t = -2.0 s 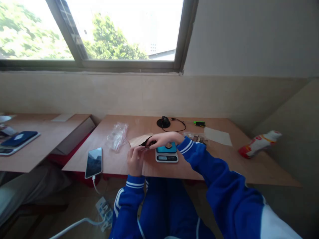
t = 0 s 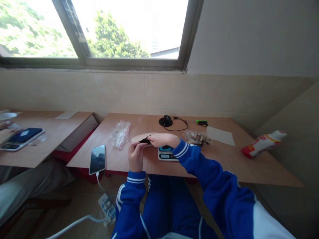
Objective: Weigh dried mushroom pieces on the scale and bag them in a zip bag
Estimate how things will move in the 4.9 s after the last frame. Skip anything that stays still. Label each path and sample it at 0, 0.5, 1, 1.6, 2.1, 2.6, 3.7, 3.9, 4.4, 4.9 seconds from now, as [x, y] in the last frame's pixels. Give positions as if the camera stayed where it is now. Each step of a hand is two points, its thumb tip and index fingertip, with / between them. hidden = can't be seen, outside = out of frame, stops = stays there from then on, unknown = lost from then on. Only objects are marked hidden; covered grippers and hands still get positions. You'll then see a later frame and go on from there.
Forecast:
brown paper pouch with red label: [143, 141] [143, 141] [143, 141] [144, 141] [145, 137] [142, 128] stops
left hand: [143, 146]/[146, 144] [146, 147]/[151, 144] [145, 144]/[145, 144] [145, 144]/[143, 141] [144, 139]/[145, 135] [137, 121]/[138, 120] [169, 149]/[170, 145] [167, 148]/[168, 146] [165, 149]/[164, 147] [160, 150]/[162, 148]

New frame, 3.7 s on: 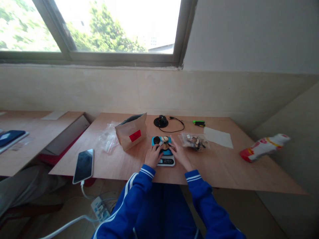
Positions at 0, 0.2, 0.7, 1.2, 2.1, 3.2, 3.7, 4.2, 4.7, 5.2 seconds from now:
dark dried mushroom piece: hidden hidden hidden hidden hidden hidden [170, 145] [175, 149] [181, 161] [180, 162]
left hand: [162, 153]/[163, 148] [161, 152]/[162, 149] [158, 153]/[157, 151] [153, 154]/[155, 153] [135, 166]/[138, 164] [125, 123]/[125, 125] [127, 126]/[126, 124] [128, 129]/[127, 126] stops
right hand: [170, 148]/[171, 135] [170, 150]/[171, 136] [170, 150]/[177, 136] [163, 154]/[163, 141] [172, 157]/[168, 153] [194, 182]/[190, 177] [182, 161]/[180, 158] [177, 149]/[176, 150] [181, 164]/[183, 158] [180, 164]/[179, 158]

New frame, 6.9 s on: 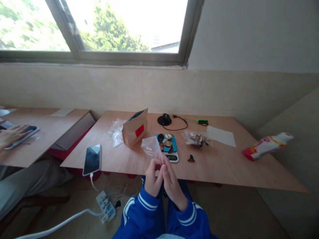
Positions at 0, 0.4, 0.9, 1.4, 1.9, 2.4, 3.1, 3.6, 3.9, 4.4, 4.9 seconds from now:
clear zip bag: [152, 148] [153, 152] [154, 154] [162, 147] [143, 151] [145, 151] [144, 147] [148, 148] [149, 148] stops
handful of pale dried mushroom pieces: [168, 137] [168, 137] [168, 137] [168, 137] [168, 137] [168, 137] [169, 138] [168, 139] [168, 139] [171, 137] [168, 150]
left hand: [163, 166]/[164, 166] [162, 162]/[163, 169] [162, 162]/[163, 169] [152, 156]/[149, 167] [141, 153]/[141, 163] [143, 151]/[143, 161] [141, 146]/[140, 155] [144, 147]/[143, 157] [145, 147]/[144, 156] [147, 147]/[146, 157] [146, 146]/[147, 155]
right hand: [163, 166]/[159, 152] [166, 167]/[161, 155] [164, 166]/[160, 154] [176, 150]/[170, 146] [173, 149]/[172, 147] [179, 145]/[178, 143] [166, 142]/[165, 137] [162, 142]/[164, 135] [167, 140]/[165, 137] [168, 133]/[166, 130] [165, 139]/[161, 133]

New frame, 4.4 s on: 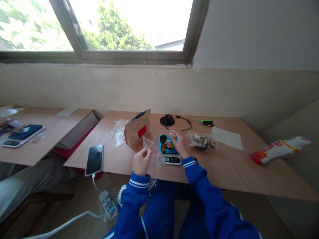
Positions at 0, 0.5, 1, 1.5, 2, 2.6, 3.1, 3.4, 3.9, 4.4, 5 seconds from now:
clear zip bag: [154, 152] [153, 151] [155, 148] [155, 150] [157, 161] [154, 150] [154, 152] [155, 151] [156, 152] stops
handful of pale dried mushroom pieces: [174, 139] [171, 153] [184, 148] [187, 148] [159, 152] [152, 151] [153, 153] [153, 153] [155, 155] [155, 154] hidden
brown dried mushroom slices: [167, 147] [167, 147] [167, 147] [167, 147] [167, 147] [168, 147] [168, 146] [169, 146] [167, 146] [168, 146] [154, 147]
left hand: [149, 149]/[148, 159] [149, 148]/[149, 157] [151, 148]/[152, 156] [153, 150]/[154, 154] [152, 153]/[154, 157] [146, 150]/[149, 156] [147, 151]/[150, 157] [147, 151]/[150, 157] [149, 151]/[152, 157] [150, 150]/[152, 157] [152, 150]/[155, 157]
right hand: [171, 135]/[169, 131] [168, 141]/[164, 135] [184, 146]/[179, 143] [184, 149]/[184, 144] [158, 154]/[158, 146] [166, 149]/[168, 141] [166, 147]/[166, 143] [167, 146]/[166, 144] [166, 149]/[165, 142] [170, 146]/[167, 144] [159, 141]/[158, 139]

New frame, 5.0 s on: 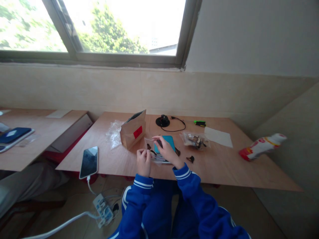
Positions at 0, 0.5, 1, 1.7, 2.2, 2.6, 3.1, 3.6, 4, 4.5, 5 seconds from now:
clear zip bag: [154, 153] [154, 152] [153, 153] [154, 159] [156, 160] [161, 159] [164, 159] [166, 161] [167, 158] [164, 154] [165, 156]
brown dried mushroom slices: [150, 147] [152, 152] hidden hidden hidden hidden [161, 158] [162, 162] [165, 157] [162, 153] [163, 155]
round dark mushroom cap: [159, 141] [159, 139] [162, 140] hidden hidden [168, 154] hidden hidden hidden hidden hidden
dark dried mushroom piece: [178, 152] [178, 152] [178, 152] [178, 151] [184, 146] hidden hidden hidden hidden hidden hidden
left hand: [148, 150]/[151, 157] [147, 150]/[150, 156] [145, 151]/[149, 157] [146, 152]/[150, 159] [148, 153]/[151, 160] [150, 151]/[155, 157] [150, 150]/[149, 147] [150, 151]/[150, 151] [151, 147]/[152, 148] [147, 144]/[149, 145] [153, 145]/[153, 146]
right hand: [155, 141]/[153, 139] [158, 139]/[155, 136] [160, 143]/[160, 136] [176, 149]/[173, 145] [178, 144]/[175, 139] [162, 160]/[166, 145] [176, 155]/[170, 153] [184, 155]/[175, 156] [190, 151]/[179, 152] [179, 148]/[174, 148] [177, 149]/[178, 142]

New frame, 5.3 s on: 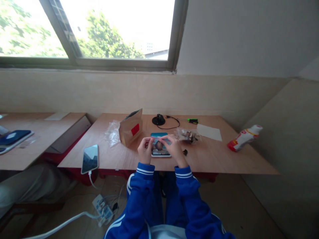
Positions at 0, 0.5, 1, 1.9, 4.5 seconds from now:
left hand: [153, 139]/[153, 140] [155, 139]/[155, 140] [150, 139]/[150, 140] [149, 141]/[149, 142] [140, 125]/[139, 117]

